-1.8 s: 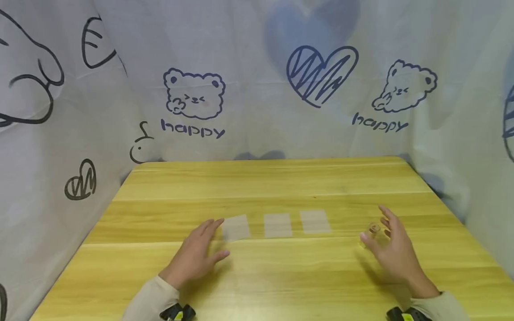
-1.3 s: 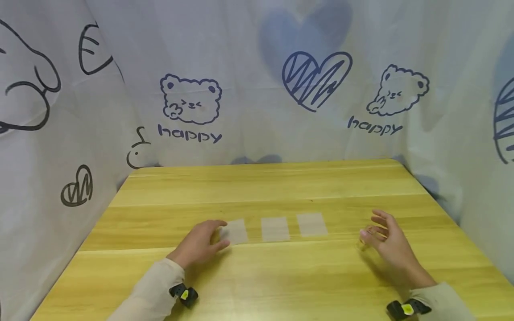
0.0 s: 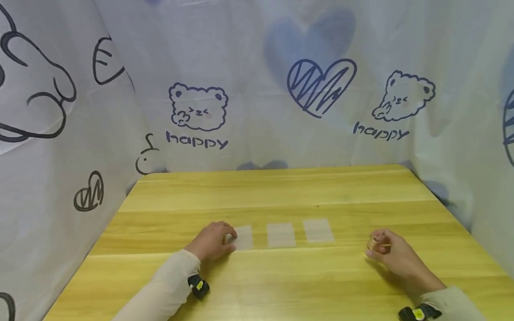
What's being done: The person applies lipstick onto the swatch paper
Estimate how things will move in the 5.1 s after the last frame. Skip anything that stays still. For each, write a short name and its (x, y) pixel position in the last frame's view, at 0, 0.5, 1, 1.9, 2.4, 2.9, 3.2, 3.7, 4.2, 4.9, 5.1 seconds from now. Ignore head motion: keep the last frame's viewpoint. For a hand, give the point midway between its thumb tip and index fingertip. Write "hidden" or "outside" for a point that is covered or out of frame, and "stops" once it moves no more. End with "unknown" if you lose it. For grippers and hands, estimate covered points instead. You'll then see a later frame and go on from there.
red lipstick in silver tube: (374, 249) (374, 249) (373, 249) (368, 240) (360, 237) (353, 234) (348, 233) (341, 233) (330, 234) (319, 237) (316, 237)
clear lipstick cap: (375, 240) (374, 239) (371, 239) (363, 231) (356, 228) (348, 225) (342, 224) (331, 225) (320, 226) (308, 229) (305, 230)
left hand: (236, 238) (235, 238) (235, 238) (237, 238) (238, 236) (242, 234) (245, 232) (250, 230) (254, 227) (262, 226) (264, 227)
right hand: (360, 240) (358, 243) (357, 241) (352, 234) (346, 231) (338, 226) (332, 225) (324, 227) (317, 229) (309, 232) (307, 233)

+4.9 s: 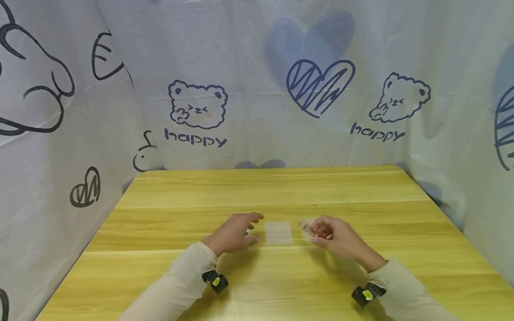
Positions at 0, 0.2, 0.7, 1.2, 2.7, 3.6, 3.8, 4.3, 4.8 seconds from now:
red lipstick in silver tube: (316, 235) (313, 235) (307, 237) (300, 240) (292, 243) stops
clear lipstick cap: (306, 227) (303, 228) (297, 232) (288, 237) (280, 241) stops
left hand: (260, 224) (262, 225) (270, 229) (275, 231) (281, 238) (281, 243) stops
right hand: (306, 230) (304, 231) (299, 233) (293, 235) (287, 239) stops

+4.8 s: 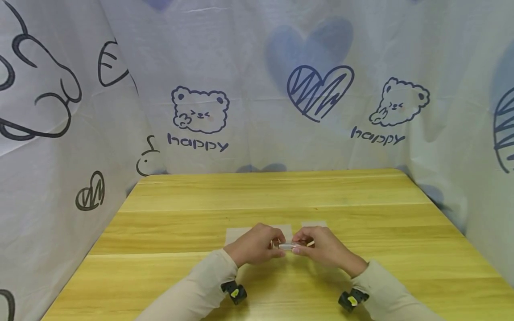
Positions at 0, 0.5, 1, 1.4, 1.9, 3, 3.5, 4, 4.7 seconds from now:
red lipstick in silver tube: (293, 246) (293, 246) (300, 241) (304, 239) (308, 237) (314, 237) stops
clear lipstick cap: (280, 246) (280, 246) (277, 242) (275, 241) (272, 243) (268, 249) (267, 255) (267, 259) (268, 260)
left hand: (282, 245) (282, 245) (274, 240) (272, 239) (270, 239) (267, 250) (267, 255) (266, 257) (267, 260)
right hand: (288, 243) (288, 243) (297, 238) (300, 235) (304, 234) (309, 236) unknown

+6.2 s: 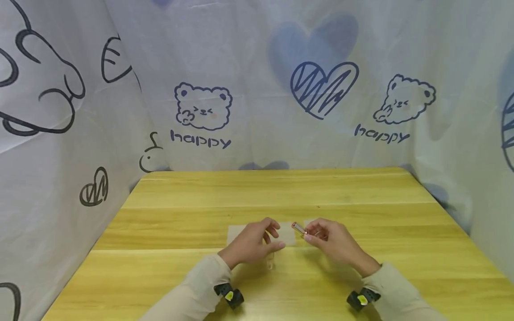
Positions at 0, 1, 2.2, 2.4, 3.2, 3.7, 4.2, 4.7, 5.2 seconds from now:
red lipstick in silver tube: (304, 232) (295, 229) (289, 223) (288, 222) (287, 220) stops
left hand: (280, 233) (284, 220) (280, 213) stops
right hand: (300, 231) (292, 224) (285, 223) (285, 224) (287, 220) stops

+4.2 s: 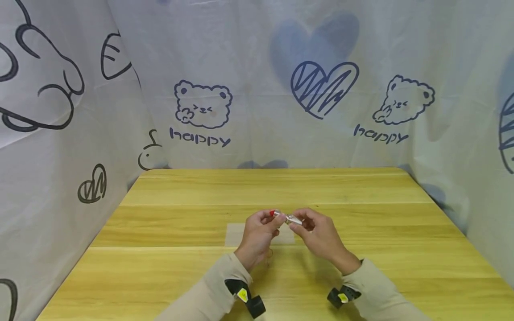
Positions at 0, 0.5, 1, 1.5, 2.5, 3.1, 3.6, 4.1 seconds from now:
red lipstick in silver tube: (287, 218) (287, 216) (287, 217) (286, 216) (280, 211) (275, 213) (269, 215) (265, 217)
left hand: (280, 210) (281, 209) (280, 210) (281, 210) (259, 208) (248, 210) (242, 210) (238, 215)
right hand: (287, 218) (287, 215) (286, 218) (287, 217) (281, 209) (275, 211) (268, 213) (264, 215)

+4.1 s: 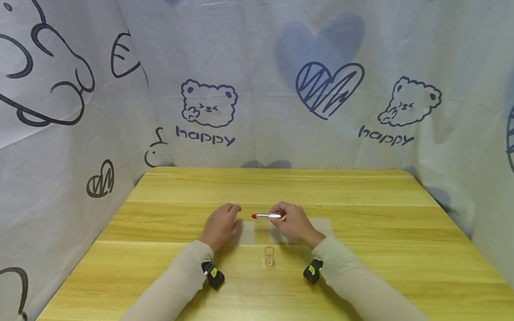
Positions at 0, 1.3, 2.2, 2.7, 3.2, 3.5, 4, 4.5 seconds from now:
red lipstick in silver tube: (268, 216) (260, 219) (255, 221) (254, 221) (254, 221) (254, 223) (254, 226) (254, 230)
left hand: (241, 213) (239, 229) stops
right hand: (267, 214) (259, 216) (253, 217) (252, 217) (252, 218) (253, 219) (253, 222) (254, 226)

